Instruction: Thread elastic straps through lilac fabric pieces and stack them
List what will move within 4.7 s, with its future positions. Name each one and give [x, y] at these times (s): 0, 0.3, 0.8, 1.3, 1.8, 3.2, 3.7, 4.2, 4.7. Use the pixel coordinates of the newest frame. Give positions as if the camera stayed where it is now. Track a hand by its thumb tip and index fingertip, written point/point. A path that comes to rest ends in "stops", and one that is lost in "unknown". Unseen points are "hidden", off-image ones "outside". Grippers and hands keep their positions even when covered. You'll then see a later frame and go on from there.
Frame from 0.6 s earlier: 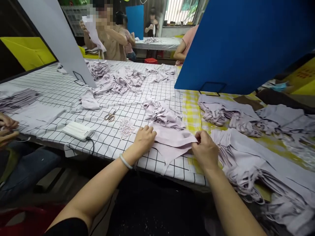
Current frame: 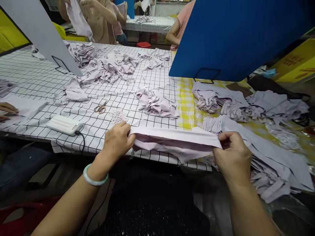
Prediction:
lilac fabric piece with straps: [175, 142] [163, 146] [161, 150] [161, 139] [161, 139] [158, 138] [159, 136] [162, 137] [163, 137]
left hand: [130, 134]/[128, 138] [128, 142]/[128, 143] [139, 134]/[136, 134] [136, 124]/[137, 116] [132, 128]/[133, 131] [136, 118]/[138, 115] [173, 153]/[182, 151] [173, 164]/[182, 158] [177, 168]/[184, 159]
right hand: [209, 143]/[213, 141] [199, 149]/[198, 144] [185, 147]/[187, 143] [185, 128]/[191, 122] [185, 130]/[185, 124] [185, 126]/[187, 129] [178, 172]/[175, 169] [196, 211]/[189, 206] [230, 213]/[213, 204]

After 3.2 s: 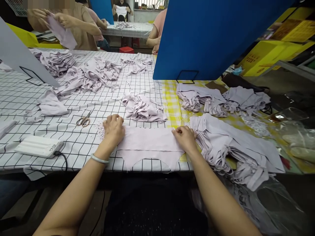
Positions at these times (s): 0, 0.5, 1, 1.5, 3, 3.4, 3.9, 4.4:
left hand: [124, 127]/[126, 123] [165, 160]/[173, 156] [167, 171]/[175, 163] [171, 174]/[177, 163] [170, 179]/[171, 183] [171, 180]/[170, 185] [160, 147]/[164, 149] [162, 146]/[164, 148]
right hand: [173, 129]/[176, 132] [173, 178]/[170, 175] [194, 219]/[187, 214] [224, 222]/[207, 218] [174, 181]/[174, 191] [176, 182]/[174, 188] [170, 152]/[171, 157] [168, 147]/[168, 150]

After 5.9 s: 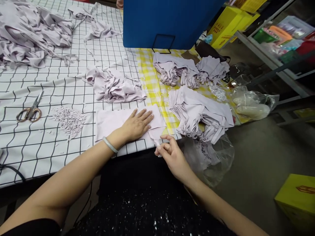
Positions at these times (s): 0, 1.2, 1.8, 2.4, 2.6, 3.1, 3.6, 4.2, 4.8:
lilac fabric piece with straps: [129, 126] [133, 130] [127, 134] [126, 130] [126, 132] [123, 133] [123, 137] [124, 139] [128, 133]
left hand: [149, 125]/[153, 117] [112, 172]/[109, 170] [107, 188]/[118, 193] [114, 165]/[119, 171] [114, 164]/[120, 166] [104, 161]/[110, 152] [109, 166]/[114, 160] [110, 169]/[111, 161] [118, 149]/[122, 146]
right hand: [157, 146]/[160, 140] [121, 136]/[113, 122] [114, 181]/[109, 182] [106, 145]/[104, 148] [110, 127]/[109, 128] [108, 136]/[106, 143] [108, 171]/[113, 180] [107, 175]/[117, 183] [119, 152]/[125, 155]

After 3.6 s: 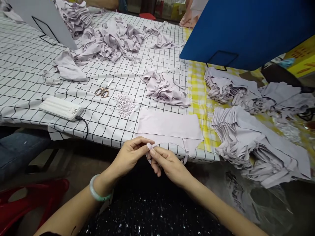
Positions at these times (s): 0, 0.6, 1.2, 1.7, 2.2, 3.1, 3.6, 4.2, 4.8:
left hand: [152, 146]/[155, 144] [152, 149]/[152, 144] [156, 138]/[160, 137] [154, 129]/[156, 132] stops
right hand: [150, 150]/[148, 161] [148, 153]/[150, 164] [160, 140]/[162, 146] [159, 132]/[159, 136] [157, 130]/[160, 134] [160, 129]/[161, 132] [160, 129]/[161, 132] [159, 130]/[161, 134] [160, 132]/[160, 138]

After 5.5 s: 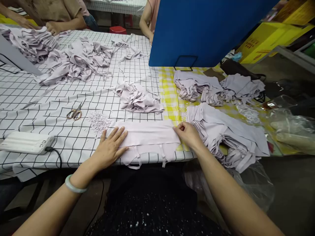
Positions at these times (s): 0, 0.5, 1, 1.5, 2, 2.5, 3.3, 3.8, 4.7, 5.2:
lilac fabric piece with straps: [146, 138] [146, 137] [216, 156] [251, 120] [243, 121] [233, 130] stops
lilac fabric piece with straps: hidden hidden hidden hidden hidden hidden [146, 53] [147, 136] [151, 145] [138, 139]
left hand: [126, 144]/[128, 132] [119, 128]/[119, 128] [161, 125]/[160, 114] [224, 105]/[216, 101] [217, 102]/[218, 97] [210, 119]/[212, 105] [118, 50]/[119, 51] [123, 140]/[133, 136] [123, 137]/[130, 135] [126, 166]/[140, 139]
right hand: [173, 127]/[178, 130] [173, 126]/[175, 124] [310, 154]/[307, 145] [291, 126]/[291, 125] [278, 125]/[279, 117] [251, 125]/[253, 119] [181, 7]/[176, 30] [159, 160]/[156, 150] [178, 130]/[174, 126] [149, 168]/[152, 174]

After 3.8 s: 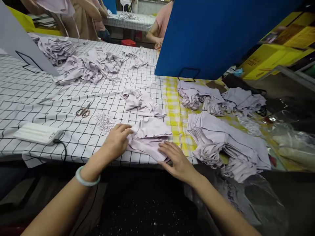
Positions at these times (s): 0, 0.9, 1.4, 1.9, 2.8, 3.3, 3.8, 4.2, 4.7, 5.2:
lilac fabric piece with straps: [149, 138] [153, 146] [142, 134] [169, 155] [156, 150] [155, 134] [156, 135] [160, 156] [152, 132] [149, 145]
left hand: [126, 139]/[135, 136] [126, 135]/[133, 134] [130, 156]/[144, 134] [151, 171]/[155, 159] [191, 195]/[191, 151] [143, 141]/[145, 140] [145, 147]/[149, 135] [113, 139]/[104, 153] [129, 129]/[130, 128] [125, 141]/[120, 141]
right hand: [159, 162]/[157, 152] [179, 134]/[175, 131] [150, 162]/[152, 168] [187, 154]/[196, 173] [156, 174]/[155, 161] [196, 131]/[194, 127] [175, 128]/[172, 127] [201, 140]/[199, 134] [176, 136]/[174, 132] [174, 148]/[175, 144]

